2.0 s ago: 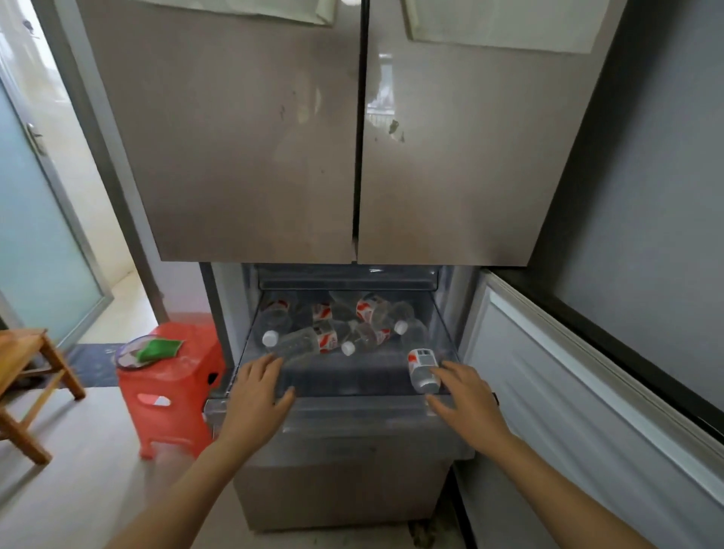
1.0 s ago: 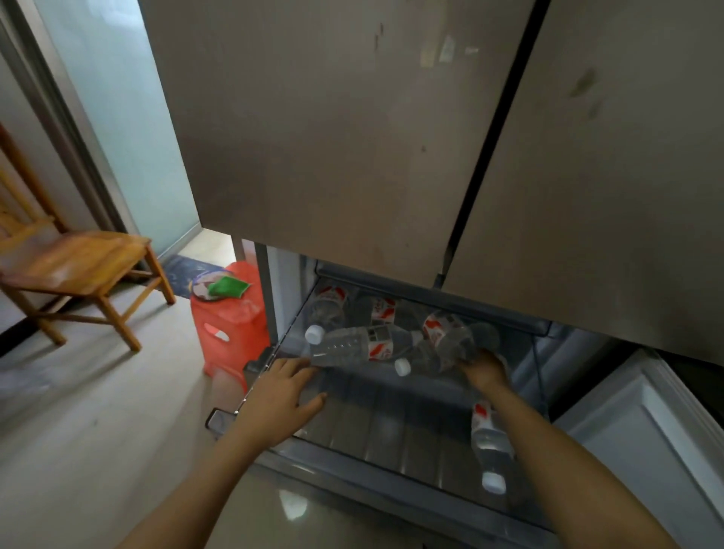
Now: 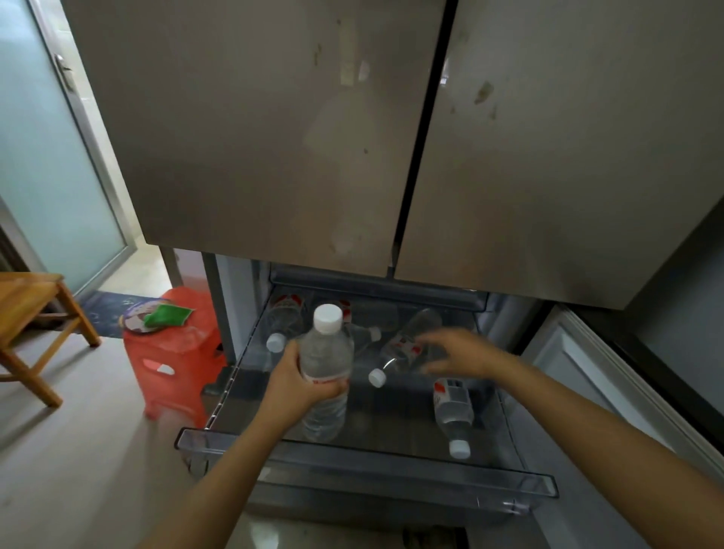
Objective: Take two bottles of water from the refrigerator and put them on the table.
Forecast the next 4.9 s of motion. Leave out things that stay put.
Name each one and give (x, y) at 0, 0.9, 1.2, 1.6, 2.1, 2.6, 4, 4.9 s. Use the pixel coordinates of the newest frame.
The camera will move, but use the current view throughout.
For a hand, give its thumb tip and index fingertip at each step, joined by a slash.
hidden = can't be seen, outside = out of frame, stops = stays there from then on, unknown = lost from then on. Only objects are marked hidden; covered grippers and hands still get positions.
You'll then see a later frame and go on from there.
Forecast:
clear water bottle with red and white label: (326, 374) (273, 373) (273, 374) (275, 375) (279, 372) (298, 313) hidden hidden
clear water bottle with red and white label: (454, 411) (423, 392) (410, 390) (439, 401) (431, 422) (481, 362) outside hidden
left hand: (349, 387)/(323, 346) (306, 377)/(262, 349) (299, 378)/(260, 351) (309, 383)/(265, 349) (304, 381)/(268, 351) (324, 342)/(291, 274) unknown
right hand: (422, 370)/(407, 339) (414, 413)/(404, 402) (404, 370)/(401, 357) (441, 399)/(454, 373) (413, 411)/(446, 378) (475, 343)/(533, 275) outside unknown

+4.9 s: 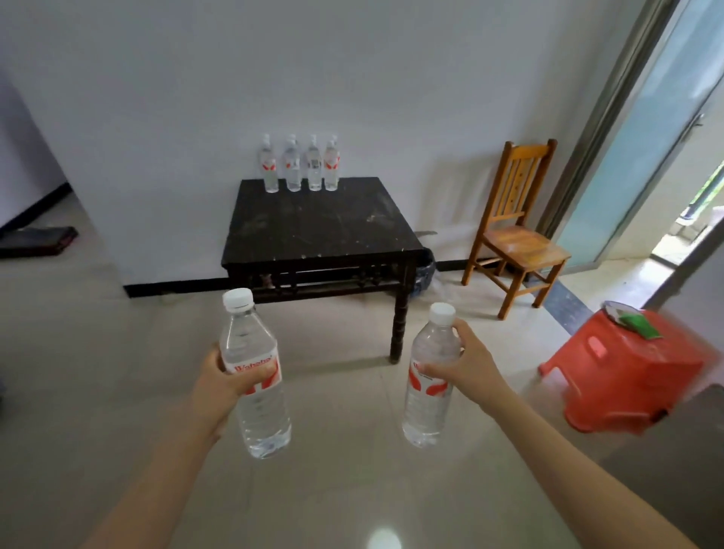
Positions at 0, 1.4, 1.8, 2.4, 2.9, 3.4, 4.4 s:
clear water bottle with red and white label: (255, 375) (44, 241) (53, 207) (107, 167) (161, 162) (219, 171) (266, 166)
clear water bottle with red and white label: (431, 375) (177, 231) (172, 217) (203, 184) (216, 172) (237, 178) (290, 164)
left hand: (272, 372)/(256, 346) (58, 233)/(49, 233) (62, 202)/(64, 203) (112, 161)/(113, 165) (167, 160)/(166, 156) (221, 169)/(225, 165) (273, 171)/(268, 156)
right hand: (414, 361)/(435, 322) (160, 227)/(175, 202) (157, 211)/(179, 193) (193, 178)/(212, 167) (208, 167)/(227, 157) (233, 176)/(253, 161) (285, 162)/(299, 151)

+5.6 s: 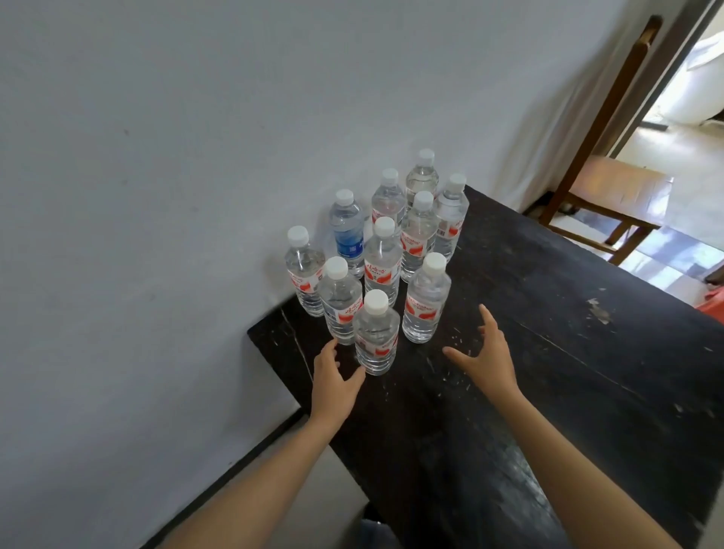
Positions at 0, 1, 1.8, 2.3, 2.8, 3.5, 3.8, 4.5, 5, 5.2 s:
left hand: (365, 364)/(336, 335) (288, 398)/(305, 363) unknown
right hand: (442, 349)/(480, 303) outside unknown

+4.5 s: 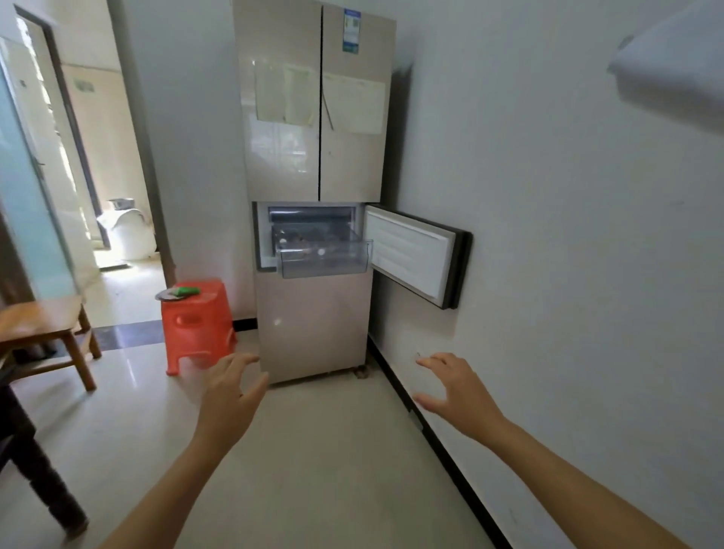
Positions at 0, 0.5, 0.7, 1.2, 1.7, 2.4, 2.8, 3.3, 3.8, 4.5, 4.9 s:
clear water bottle with red and white label: hidden hidden hidden (329, 245) (329, 245) (329, 245) (329, 245) (331, 242) (342, 238) stops
clear water bottle with red label and barcode: hidden hidden hidden (299, 249) (299, 249) (299, 249) (299, 249) (299, 249) (299, 247) (299, 265) (311, 256)
left hand: (262, 380)/(258, 363) (327, 315)/(321, 308) (343, 285)/(336, 281) (319, 282)/(315, 276) (311, 244)/(307, 248) (304, 231)/(297, 235) (297, 243)/(292, 249) (297, 245)/(293, 251) (310, 241)/(306, 239) (308, 254)/(303, 246) (315, 249)/(310, 241)
right hand: (411, 392)/(414, 354) (424, 326)/(426, 308) (422, 299)/(422, 284) (380, 285)/(377, 272) (352, 255)/(351, 247) (339, 232)/(338, 226) (330, 247)/(322, 243) (335, 260)/(329, 255) (341, 224)/(344, 223) (342, 228)/(345, 224) (341, 232)/(349, 228)

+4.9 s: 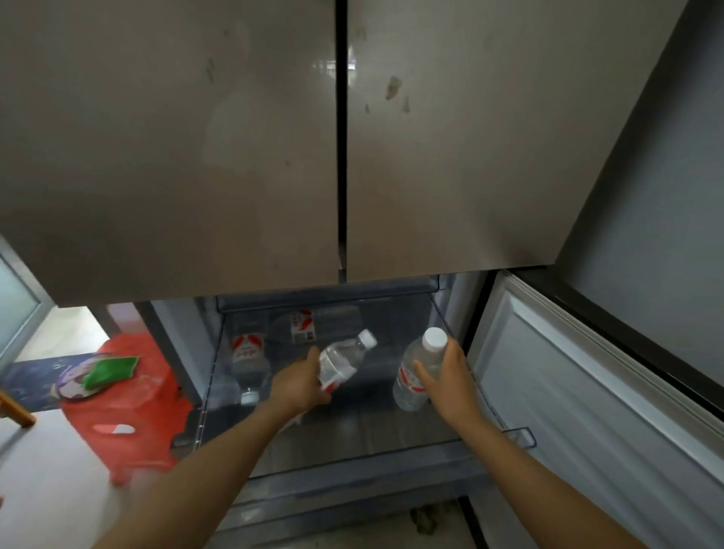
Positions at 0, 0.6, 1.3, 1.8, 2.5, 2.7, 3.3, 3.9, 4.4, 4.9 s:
clear water bottle with red and white label: (419, 370) (416, 363) (339, 341) outside hidden hidden hidden hidden hidden hidden
clear water bottle with red label and barcode: (326, 374) (290, 386) (199, 378) outside hidden hidden hidden hidden hidden hidden
left hand: (330, 395)/(320, 357) (318, 412)/(277, 368) (251, 387)/(117, 332) outside unknown
right hand: (411, 363)/(436, 337) (397, 362)/(427, 325) (323, 356)/(353, 247) outside/(39, 437) unknown

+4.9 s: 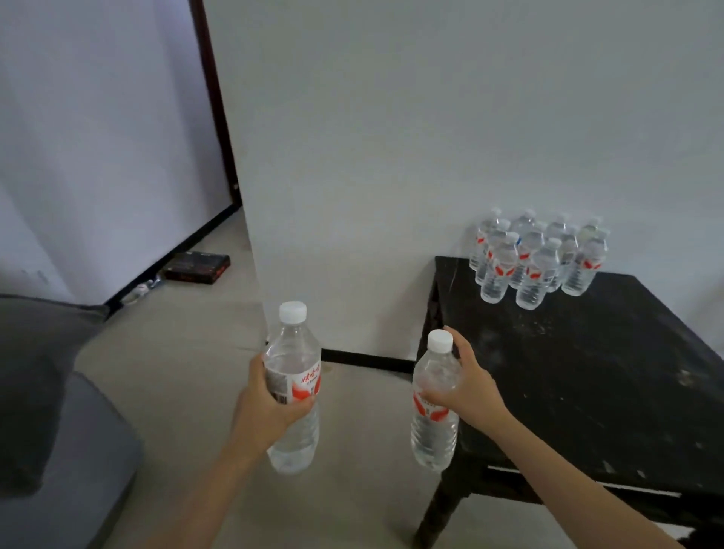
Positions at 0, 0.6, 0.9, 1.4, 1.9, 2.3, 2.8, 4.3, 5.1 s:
clear water bottle with red and white label: (436, 401) (407, 304) (406, 271) (452, 299) (562, 335) (605, 354) (621, 316) (604, 283) (604, 283)
clear water bottle with red label and barcode: (293, 388) (313, 283) (323, 232) (388, 246) (499, 273) (555, 285) (584, 267) (570, 277) (570, 277)
left hand: (323, 402)/(282, 355) (328, 293)/(308, 264) (332, 237)/(324, 224) (395, 258)/(396, 239) (505, 290)/(513, 262) (559, 303)/(566, 276) (594, 283)/(586, 261) (586, 302)/(574, 306) (514, 269)/(524, 261)
right hand: (416, 380)/(445, 324) (392, 289)/(416, 260) (394, 257)/(424, 235) (443, 286)/(487, 268) (553, 316)/(612, 314) (605, 331)/(669, 339) (620, 298)/(674, 299) (611, 296)/(656, 278) (563, 302)/(598, 292)

